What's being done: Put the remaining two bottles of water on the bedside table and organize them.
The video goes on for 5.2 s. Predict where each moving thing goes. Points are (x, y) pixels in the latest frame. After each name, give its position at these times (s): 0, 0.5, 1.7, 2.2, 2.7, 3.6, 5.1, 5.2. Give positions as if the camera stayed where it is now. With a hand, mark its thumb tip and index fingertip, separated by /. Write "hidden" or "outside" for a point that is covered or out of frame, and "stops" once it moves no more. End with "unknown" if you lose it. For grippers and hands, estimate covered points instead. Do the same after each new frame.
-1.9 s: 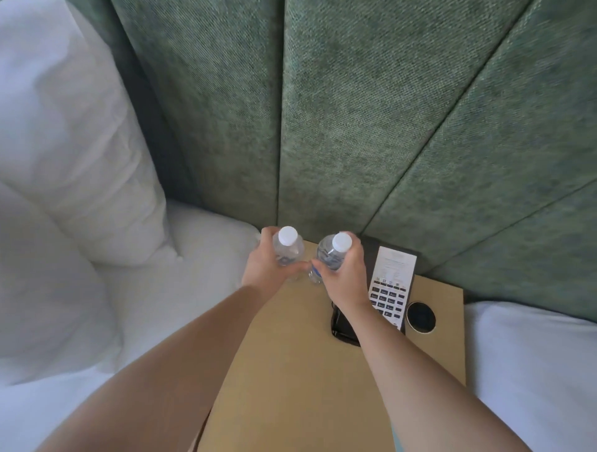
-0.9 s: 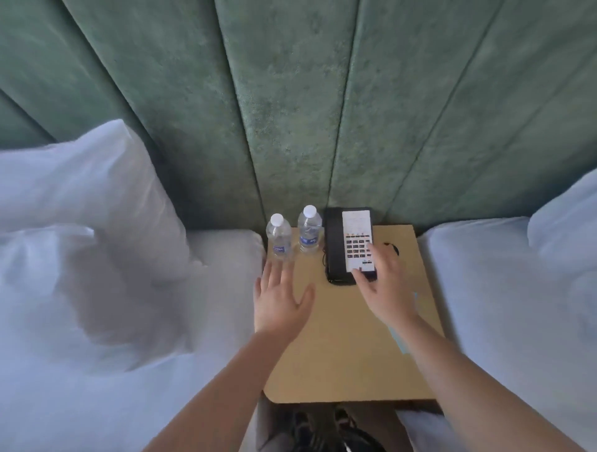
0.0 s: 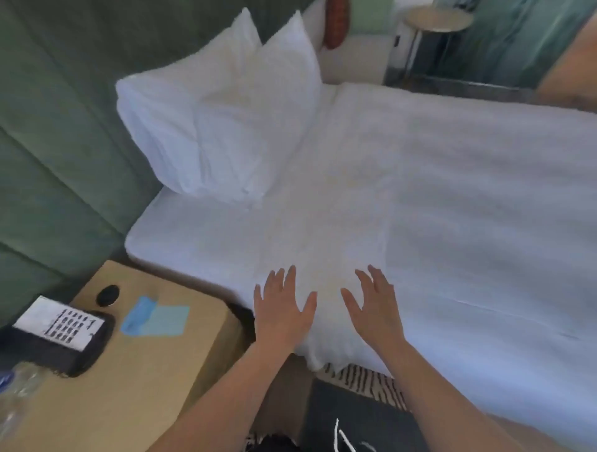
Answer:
left hand: (313, 288)/(291, 261) outside outside outside outside outside outside outside
right hand: (345, 287)/(358, 268) outside outside outside outside outside outside outside

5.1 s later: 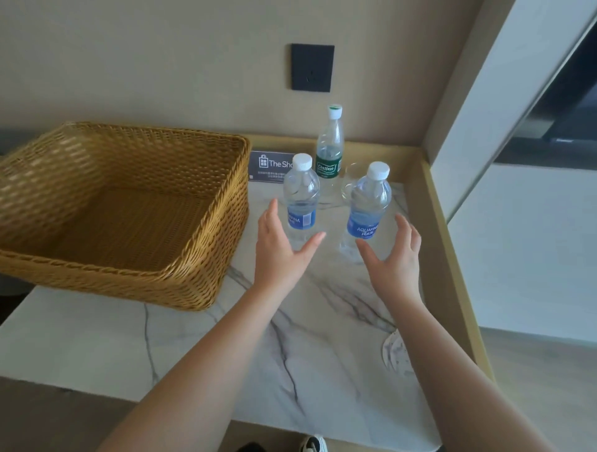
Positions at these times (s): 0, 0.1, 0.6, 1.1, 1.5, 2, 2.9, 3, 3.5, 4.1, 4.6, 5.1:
clear water bottle with blue label: (301, 200) (301, 200) (302, 199) (332, 223) (479, 351) hidden hidden hidden hidden hidden hidden hidden
clear water bottle with blue label: (367, 211) (367, 211) (364, 212) (401, 243) outside hidden hidden hidden hidden hidden hidden hidden
left hand: (323, 233)/(274, 199) (327, 217)/(272, 183) (328, 197)/(298, 174) (360, 216)/(338, 184) (577, 391)/(537, 318) unknown
right hand: (359, 238)/(396, 213) (354, 222)/(401, 196) (341, 202)/(380, 182) (379, 216)/(431, 199) outside unknown

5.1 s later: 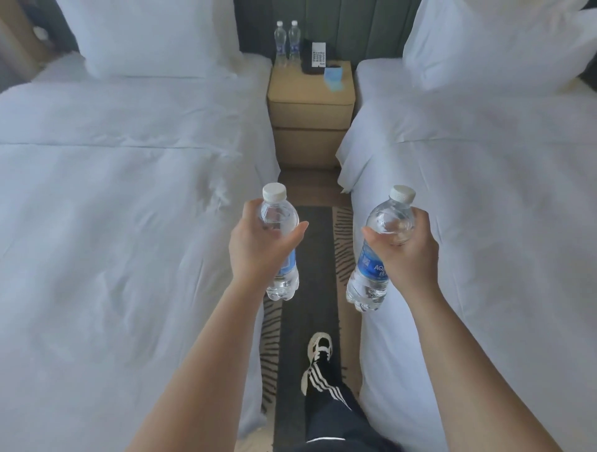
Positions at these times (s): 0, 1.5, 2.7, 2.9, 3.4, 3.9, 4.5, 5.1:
clear water bottle with blue label: (279, 241) (297, 24) (288, 53) stops
clear water bottle with blue label: (381, 249) (327, 25) (306, 53) stops
left hand: (304, 223)/(272, 204) (308, 10)/(294, 11) (296, 53)/(286, 47) (297, 54)/(286, 49) (279, 27)/(271, 34) (282, 41)/(279, 36) (285, 34)/(279, 30) (285, 34)/(279, 31)
right hand: (364, 228)/(398, 207) (318, 16)/(330, 7) (299, 52)/(308, 46) (300, 54)/(309, 46) (306, 24)/(311, 26) (291, 39)/(293, 33) (290, 35)/(297, 31) (287, 33)/(296, 30)

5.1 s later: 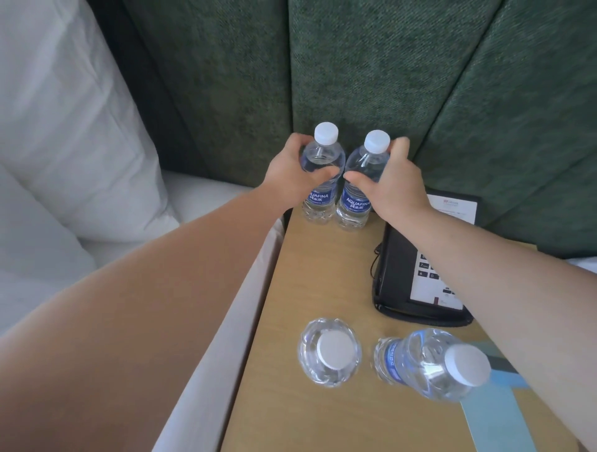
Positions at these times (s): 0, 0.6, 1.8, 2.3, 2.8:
clear water bottle with blue label: (329, 351) (329, 351) outside (547, 211) (544, 209)
clear water bottle with blue label: (429, 363) (429, 363) outside outside outside
left hand: (333, 169)/(314, 144) (364, 393)/(344, 301) outside (596, 205)/(543, 180) (576, 211)/(528, 188)
right hand: (345, 173)/(381, 156) (462, 391)/(472, 285) outside outside outside

